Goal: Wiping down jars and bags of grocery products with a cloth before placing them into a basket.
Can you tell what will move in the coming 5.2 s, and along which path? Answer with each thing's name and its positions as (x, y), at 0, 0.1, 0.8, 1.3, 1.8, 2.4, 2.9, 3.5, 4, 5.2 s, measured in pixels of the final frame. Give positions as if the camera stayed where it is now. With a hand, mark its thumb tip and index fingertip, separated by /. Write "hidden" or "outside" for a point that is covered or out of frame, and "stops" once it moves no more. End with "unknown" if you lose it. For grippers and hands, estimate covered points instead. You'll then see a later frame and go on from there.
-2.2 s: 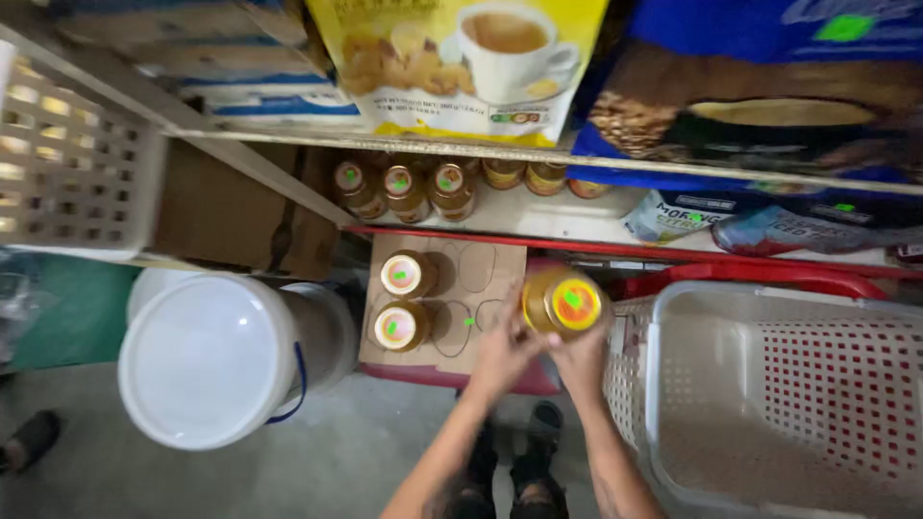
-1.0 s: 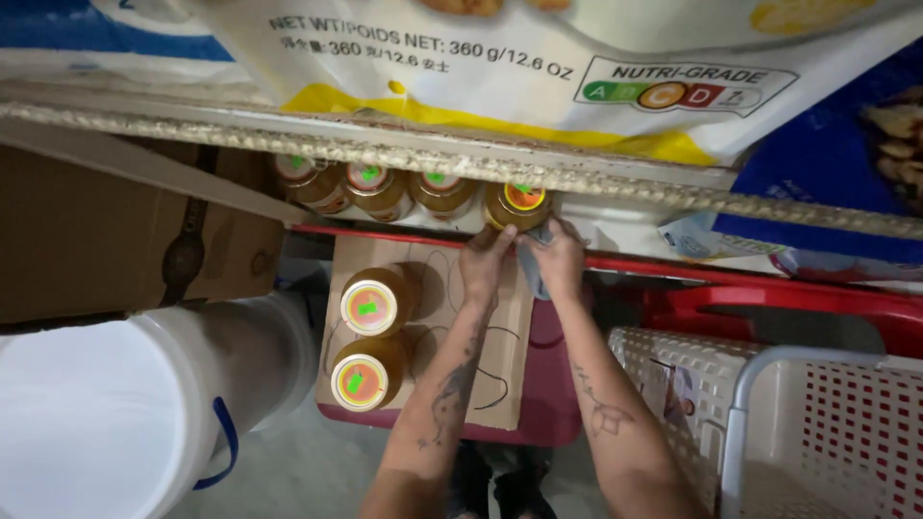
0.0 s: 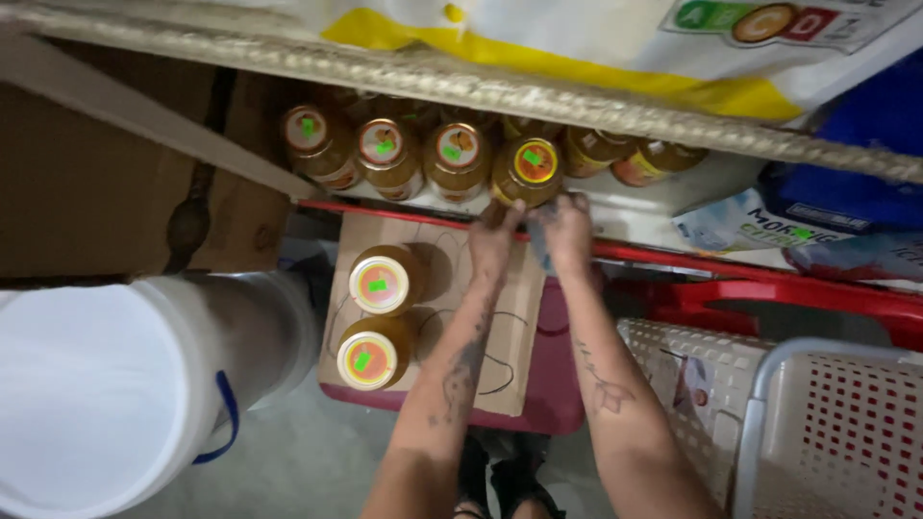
glass jar of citron tea with orange lid: (526, 172) (506, 174) stops
glass jar of citron tea with orange lid: (375, 353) (375, 353) (363, 332) outside hidden hidden hidden hidden hidden hidden
gray cloth: (541, 238) (552, 235) (431, 333) (496, 381) outside outside outside hidden outside hidden
left hand: (517, 207)/(513, 195) (497, 256)/(495, 243) (414, 350)/(349, 310) (476, 416)/(450, 355) outside/(706, 451) outside unknown
right hand: (541, 210)/(561, 201) (570, 209)/(577, 202) (442, 304)/(437, 291) (493, 393)/(499, 359) outside outside outside unknown

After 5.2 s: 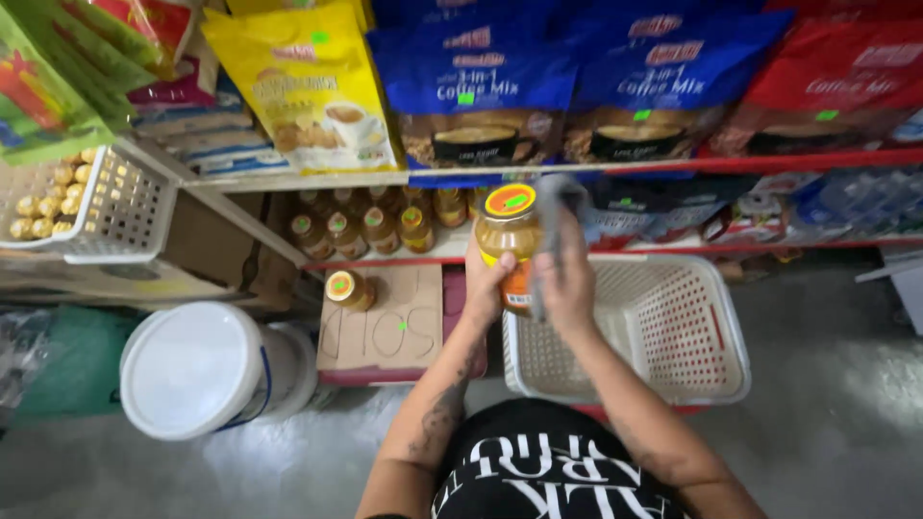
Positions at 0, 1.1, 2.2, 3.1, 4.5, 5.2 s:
glass jar of citron tea with orange lid: (511, 242) (504, 249) (533, 265) (511, 267) (497, 255) (588, 304)
gray cloth: (554, 216) (539, 316) (566, 320) (540, 220) (549, 249) (603, 232)
left hand: (506, 254)/(500, 211) (477, 268)/(479, 205) (520, 292)/(506, 224) (489, 270)/(491, 231) (468, 263)/(481, 224) (600, 287)/(586, 242)
right hand: (550, 253)/(563, 212) (547, 242)/(520, 231) (597, 261)/(582, 242) (546, 243)/(539, 205) (546, 226)/(517, 229) (627, 263)/(638, 214)

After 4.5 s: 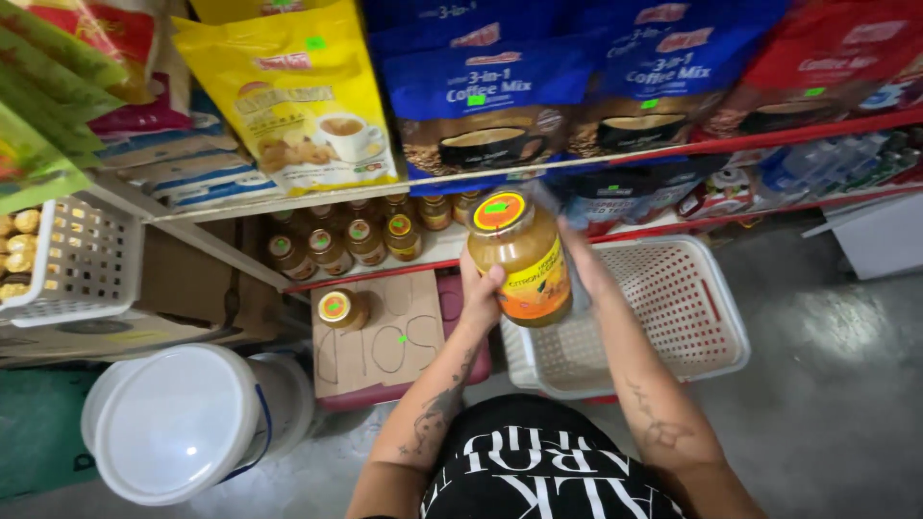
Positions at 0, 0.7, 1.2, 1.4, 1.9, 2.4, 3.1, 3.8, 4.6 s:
glass jar of citron tea with orange lid: (519, 258) (614, 299) (614, 256) (613, 273) (607, 281) (565, 251) (483, 232) (518, 242) (526, 258)
gray cloth: (564, 245) (639, 228) (696, 272) (667, 254) (640, 242) (608, 264) (509, 210) (511, 313) (560, 310)
left hand: (493, 270)/(495, 226) (627, 282)/(606, 237) (571, 290)/(575, 244) (572, 294)/(582, 253) (614, 306)/(601, 257) (595, 291)/(541, 232) (493, 243)/(482, 209) (497, 259)/(477, 193) (494, 280)/(497, 210)
right hand: (561, 222)/(528, 227) (668, 259)/(671, 207) (704, 262)/(649, 235) (678, 249)/(642, 240) (649, 248)/(619, 243) (624, 256)/(587, 238) (494, 250)/(531, 193) (563, 241)/(529, 226) (570, 248)/(527, 245)

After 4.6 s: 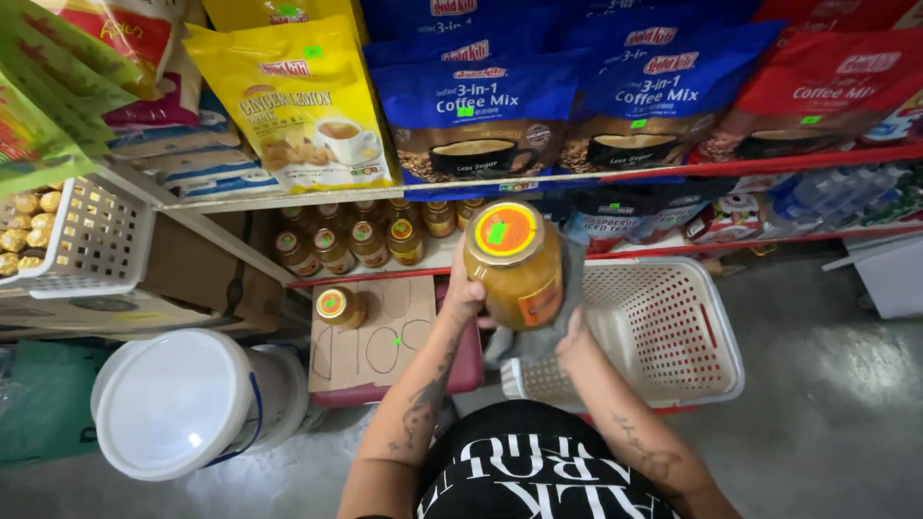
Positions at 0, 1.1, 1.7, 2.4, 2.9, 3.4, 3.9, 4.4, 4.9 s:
glass jar of citron tea with orange lid: (515, 265) (490, 306) (452, 270) (455, 249) (442, 232) (448, 235) (445, 241) stops
glass jar of citron tea with orange lid: (340, 307) (340, 307) (340, 307) (340, 307) (340, 307) (340, 307) (340, 307) (354, 314) (374, 333)
gray cloth: (548, 320) hidden (487, 259) (469, 277) (478, 267) (472, 262) (463, 279) (364, 291) (399, 316)
left hand: (478, 285)/(489, 217) (497, 347)/(468, 275) (466, 304)/(440, 255) (459, 270)/(442, 238) (456, 247)/(436, 239) (454, 262)/(440, 258) (450, 263)/(443, 259) (378, 323)/(321, 323) (394, 340)/(362, 334)
right hand: (561, 258)/(519, 254) (525, 306)/(512, 298) (500, 273)/(481, 266) (482, 241)/(468, 242) (488, 247)/(492, 240) (461, 257)/(472, 250) (455, 259)/(467, 244) (389, 278)/(385, 276) (406, 302)/(403, 302)

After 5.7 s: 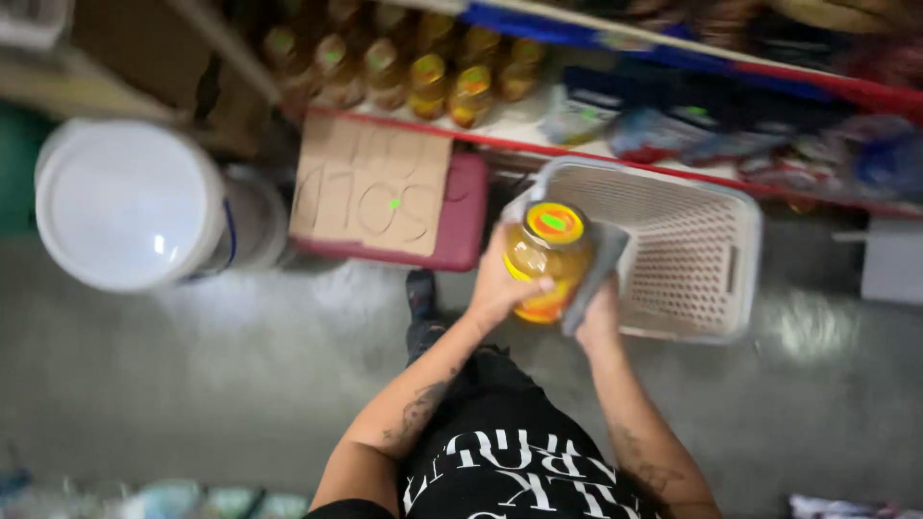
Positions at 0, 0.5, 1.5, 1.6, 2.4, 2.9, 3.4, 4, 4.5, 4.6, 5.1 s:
glass jar of citron tea with orange lid: (547, 261) (629, 285) (828, 264) (868, 269) (869, 258) (838, 240) (775, 258) (793, 195) (774, 213) (800, 232) (806, 211)
gray cloth: (597, 271) (672, 254) (704, 324) (723, 325) (893, 231) (709, 298) (768, 220) (685, 281) (865, 136) (777, 206) (866, 167)
left hand: (552, 281)/(524, 222) (623, 284)/(616, 214) (812, 268)/(792, 183) (846, 274)/(846, 182) (810, 264)/(782, 207) (811, 292)/(774, 155) (708, 251)/(712, 198) (736, 204)/(731, 131) (711, 203)/(709, 167) (718, 218)/(726, 176) (736, 200)/(729, 158)
right hand: (605, 264)/(585, 251) (694, 249)/(674, 225) (795, 261)/(752, 236) (828, 265)/(789, 239) (874, 276)/(897, 229) (798, 242)/(771, 208) (811, 161)/(769, 144) (785, 223)/(752, 192) (834, 193)/(841, 141) (817, 147)/(770, 134) (860, 191)/(868, 134)

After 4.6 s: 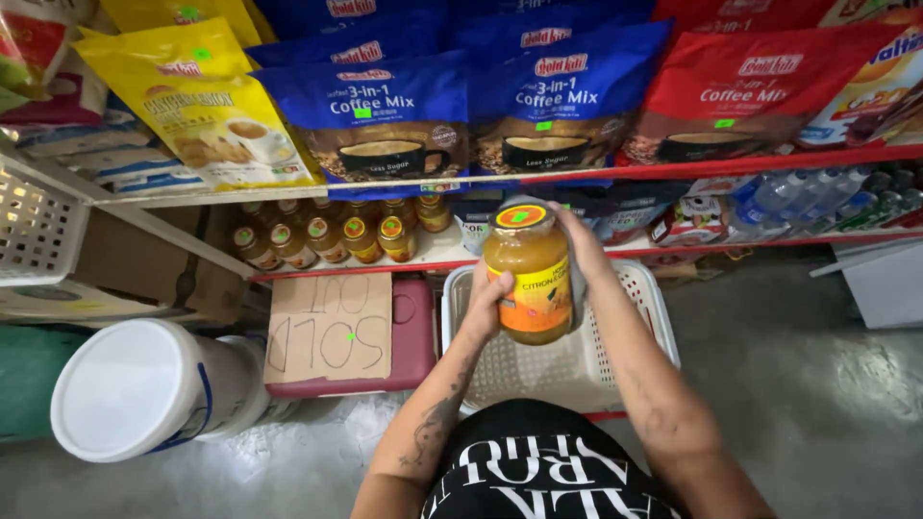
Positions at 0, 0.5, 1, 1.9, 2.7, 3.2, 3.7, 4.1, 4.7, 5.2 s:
glass jar of citron tea with orange lid: (529, 272) (522, 259) (541, 230) (497, 242) (494, 254) (525, 314) (494, 257) (512, 277) (490, 251) (516, 269)
gray cloth: (567, 252) (559, 219) (556, 303) (573, 221) (546, 234) (513, 280) (522, 276) (557, 337) (533, 250) (551, 337)
left hand: (506, 275)/(513, 244) (506, 261)/(510, 232) (551, 254)/(505, 194) (435, 240)/(481, 208) (498, 258)/(495, 233) (545, 327)/(515, 261) (506, 268)/(481, 237) (494, 294)/(489, 233) (493, 267)/(489, 237) (491, 287)/(487, 227)
right hand: (565, 208)/(541, 206) (557, 236)/(555, 200) (596, 245)/(573, 227) (579, 252)/(576, 233) (514, 268)/(524, 253) (519, 242)/(502, 233) (562, 246)/(543, 229) (552, 261)/(523, 254) (535, 279)/(546, 231) (561, 259)/(530, 246)

